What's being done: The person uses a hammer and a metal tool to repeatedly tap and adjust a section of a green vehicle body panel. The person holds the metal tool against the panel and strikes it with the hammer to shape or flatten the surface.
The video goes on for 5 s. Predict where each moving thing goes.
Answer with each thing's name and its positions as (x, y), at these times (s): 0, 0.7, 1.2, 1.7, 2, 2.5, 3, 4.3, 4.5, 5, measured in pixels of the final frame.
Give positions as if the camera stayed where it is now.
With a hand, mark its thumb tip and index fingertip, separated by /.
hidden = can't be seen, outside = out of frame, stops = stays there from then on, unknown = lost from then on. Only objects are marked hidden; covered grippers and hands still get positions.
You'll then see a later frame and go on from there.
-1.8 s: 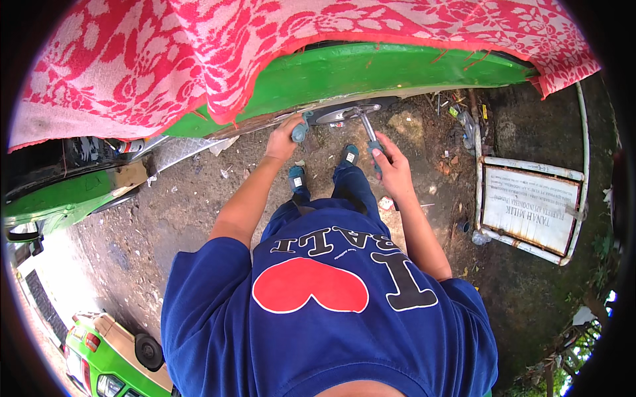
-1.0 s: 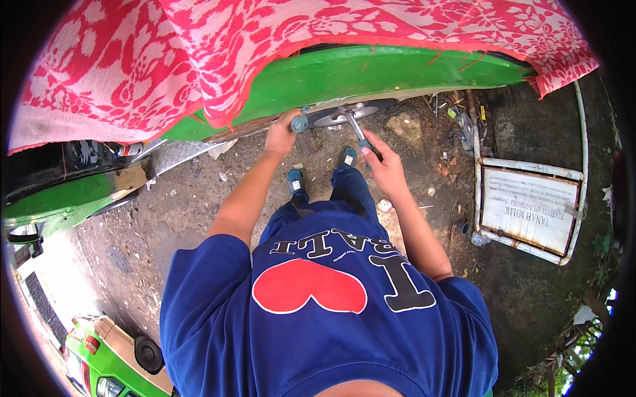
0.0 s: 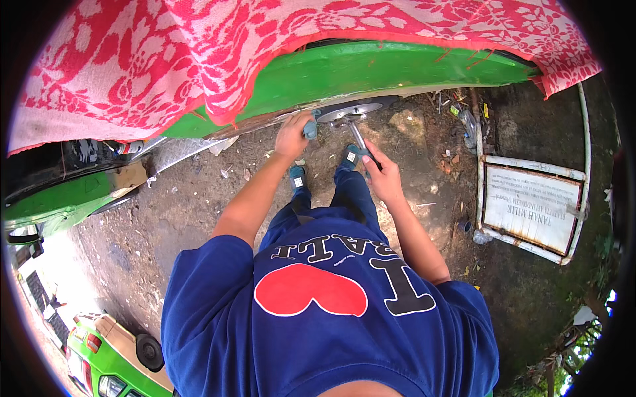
metal hammer with wrapped handle: (361, 142) (392, 167) (386, 172) (393, 177) (405, 180) (397, 179) (392, 180) stops
metal chisel with blue-wrapped grip: (310, 128) (328, 128) (338, 139) (330, 150) (330, 145) (332, 132) stops
left hand: (305, 132)/(312, 119) (329, 126)/(330, 120) (341, 141)/(340, 136) (330, 151)/(331, 146) (331, 147)/(330, 143) (343, 128)/(335, 126) stops
right hand: (365, 159)/(365, 141) (391, 178)/(393, 164) (386, 183)/(388, 170) (392, 188)/(395, 176) (403, 191)/(406, 179) (397, 190)/(399, 178) (391, 191)/(394, 179) (388, 189)/(391, 176) unknown

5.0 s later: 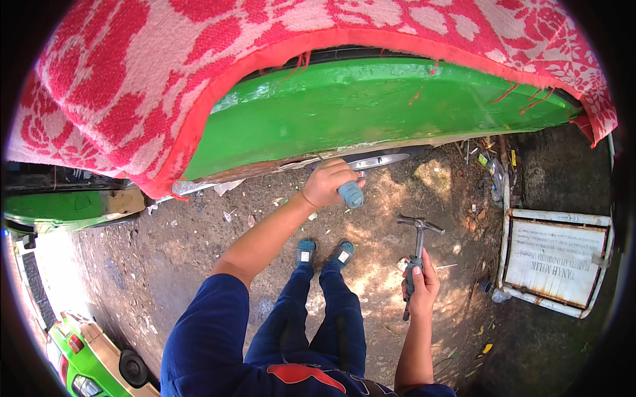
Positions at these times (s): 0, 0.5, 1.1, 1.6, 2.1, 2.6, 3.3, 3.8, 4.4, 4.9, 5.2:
metal hammer with wrapped handle: (417, 253) (410, 248) (420, 234) (400, 238) (363, 230) (377, 242) (376, 207) (400, 232) (409, 237) (408, 241) (410, 235)
metal chisel with blue-wrapped grip: (347, 191) (352, 179) (344, 188) (329, 195) (329, 177) (332, 187) (322, 163) (329, 198) (340, 195) (341, 190) (337, 166)
left hand: (363, 184)/(352, 182) (358, 180)/(355, 169) (342, 191)/(351, 177) (328, 202)/(335, 186) (328, 182)/(334, 165) (331, 191)/(339, 174) (324, 171)/(328, 157) (332, 201)/(336, 184) (345, 200)/(348, 183) (343, 195)/(349, 177) (340, 175)/(344, 159)
right hand: (415, 267)/(419, 249) (407, 263)/(414, 243) (412, 254)/(422, 231) (396, 259)/(404, 238) (368, 250)/(372, 228) (367, 258)/(373, 235) (379, 230)/(386, 204) (396, 251)/(407, 229) (404, 257)/(414, 235) (402, 261)/(412, 240) (404, 254)/(415, 232)

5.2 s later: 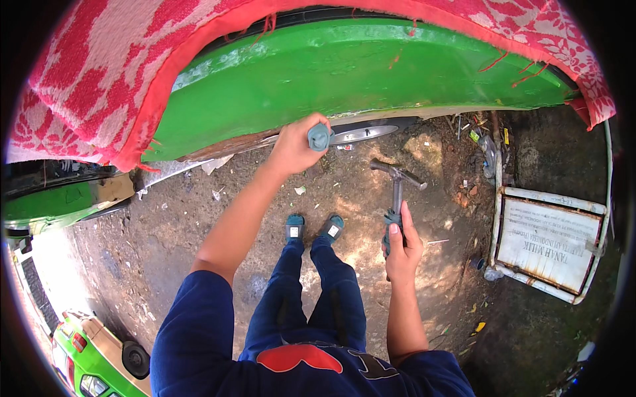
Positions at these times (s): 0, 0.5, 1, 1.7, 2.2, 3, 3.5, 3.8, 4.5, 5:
metal hammer with wrapped handle: (396, 205) (384, 140) (410, 187) (443, 214) (439, 189) (431, 184) (347, 149) (395, 157) (400, 173) (403, 177)
metal chisel with blue-wrapped grip: (318, 136) (321, 123) (321, 165) (329, 157) (331, 153) (328, 150) (334, 147) (332, 136) (328, 159) (333, 151)
left hand: (322, 144)/(326, 129) (325, 129)/(327, 116) (320, 169)/(326, 154) (329, 160)/(335, 145) (331, 157)/(337, 142) (330, 151)/(333, 136) (332, 147)/(336, 135) (332, 139)/(335, 124) (330, 159)/(334, 146) (335, 154)/(339, 139)
right hand: (390, 225)/(401, 202) (381, 171)/(389, 138) (405, 211)/(417, 182) (442, 237)/(449, 210) (440, 214)/(444, 184) (432, 208)/(434, 179) (365, 176)/(361, 147) (398, 179)/(400, 149) (405, 195)/(408, 167) (407, 198)/(411, 170)

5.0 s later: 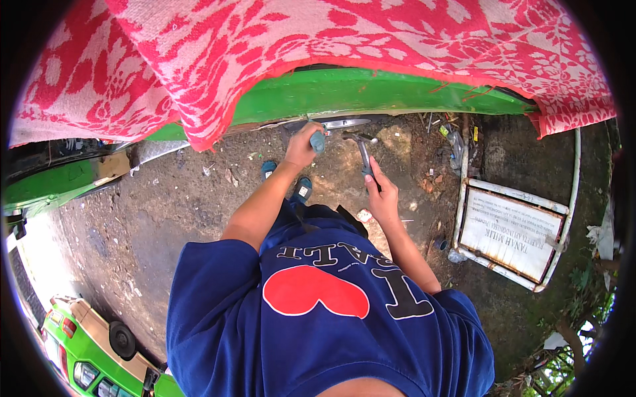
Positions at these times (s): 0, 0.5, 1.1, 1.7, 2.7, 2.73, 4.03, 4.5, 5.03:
metal hammer with wrapped handle: (366, 162) (364, 162) (344, 143) (335, 138) (371, 159) (371, 157) (373, 156) (367, 158) (351, 153)
metal chisel with blue-wrapped grip: (316, 140) (316, 139) (315, 121) (306, 126) (315, 141) (315, 140) (315, 138) (316, 138) (313, 124)
left hand: (317, 142)/(321, 131) (316, 140)/(320, 130) (319, 121)/(318, 112) (310, 126)/(309, 119) (314, 143)/(319, 132) (314, 142)/(319, 131) (315, 139)/(320, 128) (316, 138)/(320, 128) (316, 125)/(318, 116)
right hand: (367, 177)/(372, 158) (365, 178)/(368, 159) (348, 159)/(350, 137) (346, 154)/(347, 133) (371, 174)/(376, 155) (371, 174)/(376, 155) (372, 172)/(377, 154) (368, 174)/(370, 155) (350, 168)/(352, 146)

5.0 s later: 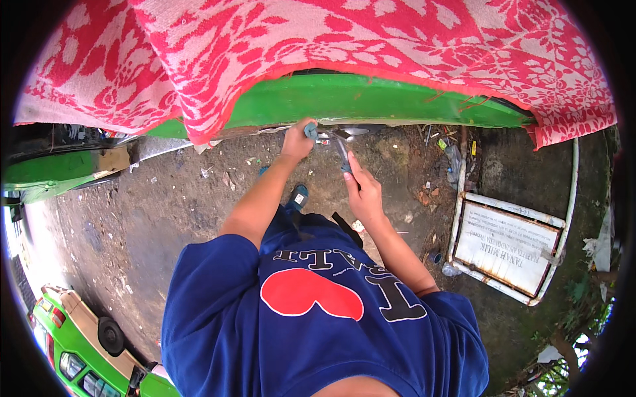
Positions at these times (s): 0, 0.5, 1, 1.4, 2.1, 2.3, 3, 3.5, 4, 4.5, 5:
metal hammer with wrapped handle: (345, 159) (357, 161) (361, 168) (362, 170) (354, 145) (338, 148) (373, 156) (373, 170) stops
metal chisel with blue-wrapped grip: (310, 130) (311, 146) (316, 144) (317, 143) (320, 121) (317, 128) (317, 154) (315, 148) (315, 141) stops
left hand: (313, 131)/(315, 122) (309, 148)/(314, 137) (316, 146)/(320, 136) (315, 144)/(320, 134) (320, 127)/(323, 119) (320, 124)/(322, 116) (317, 156)/(322, 147) (315, 149)/(320, 140) (315, 142)/(318, 134) stops
right hand: (344, 173)/(346, 152) (358, 177)/(362, 157) (361, 184)/(367, 164) (362, 185)/(367, 166) (355, 161)/(359, 139) (347, 162)/(348, 140) (375, 171)/(378, 152) (374, 185)/(379, 166) stops

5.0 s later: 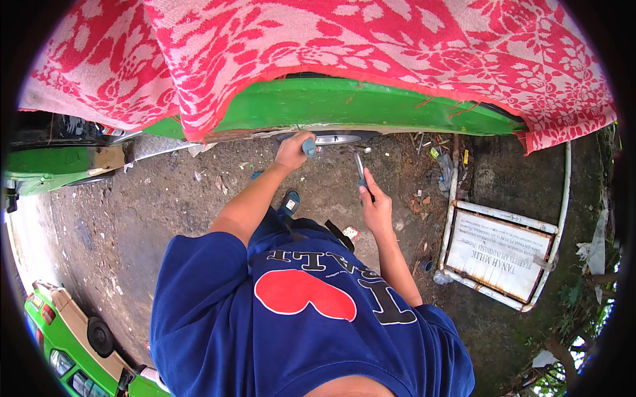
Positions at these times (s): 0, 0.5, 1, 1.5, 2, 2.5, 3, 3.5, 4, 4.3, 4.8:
metal hammer with wrapped handle: (361, 174) (351, 170) (356, 160) (357, 168) (353, 170) (349, 164) (355, 175) (356, 175) (350, 175) (348, 163) (360, 162)
metal chisel with blue-wrapped grip: (308, 146) (308, 145) (306, 147) (311, 147) (310, 143) (304, 139) (313, 147) (313, 147) (313, 146) (316, 136) (324, 134)
left hand: (309, 148)/(312, 139) (308, 147)/(311, 138) (307, 149)/(310, 142) (311, 148)/(315, 139) (311, 144)/(314, 136) (304, 141)/(309, 133) (313, 147)/(317, 139) (312, 147)/(317, 139) (313, 146)/(316, 139) (317, 140)/(320, 131) (321, 135)/(324, 127)
right hand: (361, 189)/(366, 170) (352, 184)/(356, 164) (356, 175)/(362, 154) (357, 184)/(362, 165) (354, 185)/(359, 166) (348, 180)/(353, 160) (353, 191)/(358, 173) (355, 191)/(360, 173) (349, 190)/(354, 170) (344, 178)/(350, 157) (356, 176)/(364, 158)

